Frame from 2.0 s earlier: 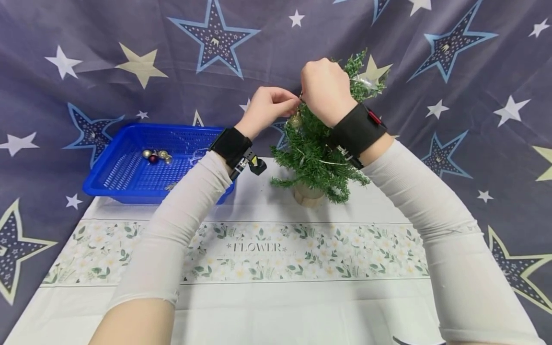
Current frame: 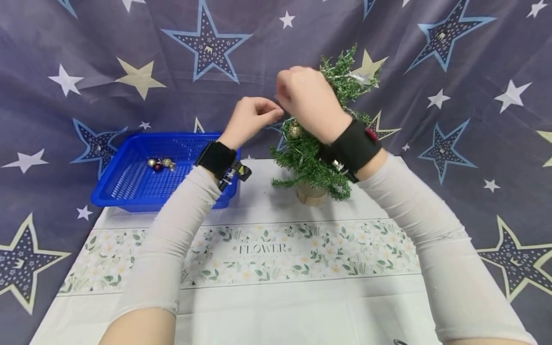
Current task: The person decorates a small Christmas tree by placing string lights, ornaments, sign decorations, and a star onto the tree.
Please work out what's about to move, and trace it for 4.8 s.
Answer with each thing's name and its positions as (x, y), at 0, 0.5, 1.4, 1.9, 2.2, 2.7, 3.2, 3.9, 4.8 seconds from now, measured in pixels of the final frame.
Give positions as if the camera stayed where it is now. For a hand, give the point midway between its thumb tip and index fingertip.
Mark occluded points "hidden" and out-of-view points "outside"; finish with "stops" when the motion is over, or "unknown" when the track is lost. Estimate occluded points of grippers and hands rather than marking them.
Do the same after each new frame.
dark red ball ornament: (158, 167) hidden hidden hidden hidden hidden (180, 127) (275, 187) (342, 210)
left hand: (269, 114) (182, 131) (142, 158) (145, 162) (149, 166) (139, 154) (172, 132) (265, 187) (332, 211)
right hand: (270, 99) (221, 169) (223, 179) (223, 179) (223, 179) (224, 179) (223, 180) (285, 185) (351, 190)

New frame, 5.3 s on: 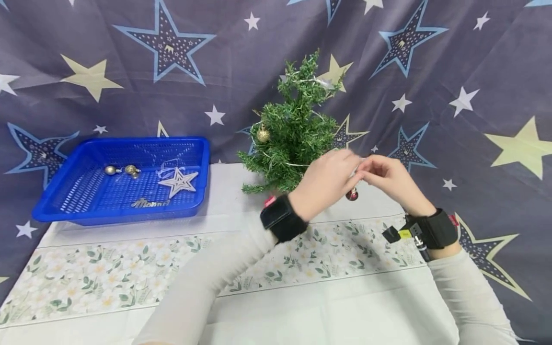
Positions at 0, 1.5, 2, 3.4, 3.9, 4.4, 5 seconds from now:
left hand: (348, 171) (325, 132) (325, 137) (212, 128) (105, 148) (100, 159) (102, 162)
right hand: (346, 173) (326, 133) (322, 142) (280, 194) (203, 206) (188, 187) (190, 186)

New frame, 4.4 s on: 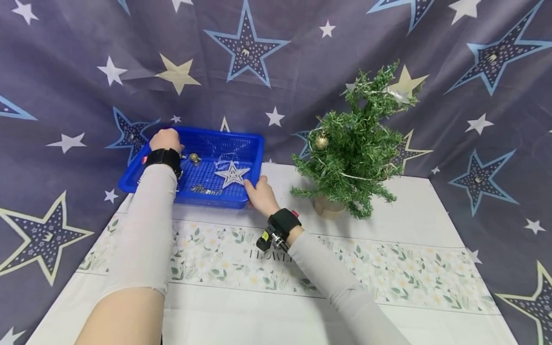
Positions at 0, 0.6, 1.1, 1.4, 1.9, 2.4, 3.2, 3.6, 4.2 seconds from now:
smooth gold ball ornament: hidden hidden hidden hidden hidden (201, 123) (269, 192) (274, 200) (268, 215)
left hand: (172, 145) (173, 148) (175, 151) (173, 152) (172, 151) (196, 125) (265, 192) (273, 201) (267, 213)
right hand: (241, 181) (243, 180) (245, 180) (246, 178) (244, 180) (242, 182) (275, 189) (276, 200) (281, 207)

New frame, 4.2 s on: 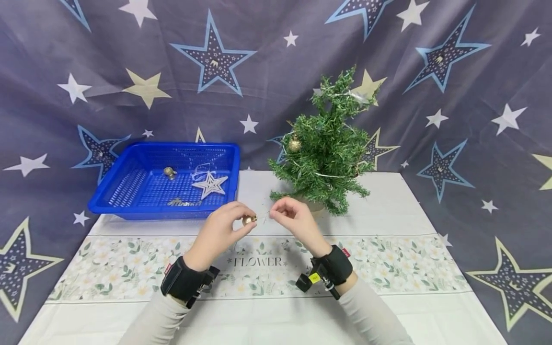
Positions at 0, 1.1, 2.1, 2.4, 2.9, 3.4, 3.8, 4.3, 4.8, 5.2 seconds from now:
smooth gold ball ornament: (248, 221) (263, 188) (275, 185) stops
left hand: (247, 219) (252, 172) (263, 169) (264, 175) (260, 173) (228, 162) (165, 147) (161, 164) (167, 169) (173, 169)
right hand: (260, 212) (258, 174) (269, 168) (266, 172) (266, 172) (233, 185) (223, 191) stops

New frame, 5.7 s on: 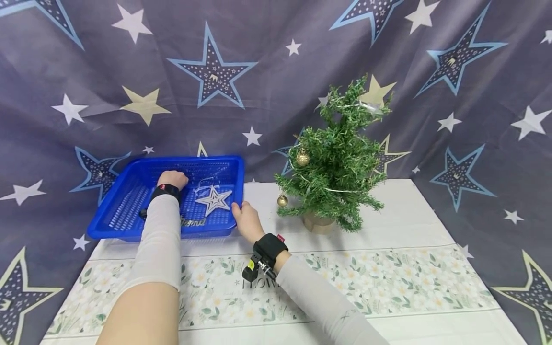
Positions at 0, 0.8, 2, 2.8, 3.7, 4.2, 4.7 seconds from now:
shiny gold ball ornament: hidden hidden (255, 201) (321, 254) (371, 236) (394, 227) (386, 217)
left hand: (174, 184) (160, 181) (241, 188) (311, 239) (380, 249) (377, 217) (368, 208)
right hand: (225, 206) (225, 206) (246, 223) (311, 239) (377, 243) (380, 214) (373, 203)

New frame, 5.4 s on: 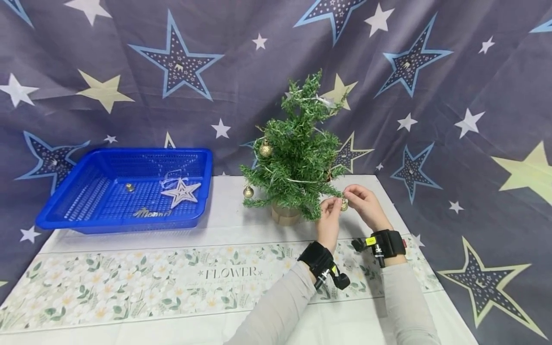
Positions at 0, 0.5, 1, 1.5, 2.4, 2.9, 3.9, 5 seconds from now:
left hand: (330, 199) (327, 201) (326, 202) (322, 204) (296, 237) (160, 150) (116, 172) (153, 179)
right hand: (334, 193) (331, 195) (328, 195) (329, 198) (337, 187) (213, 213) (191, 194) (192, 193)

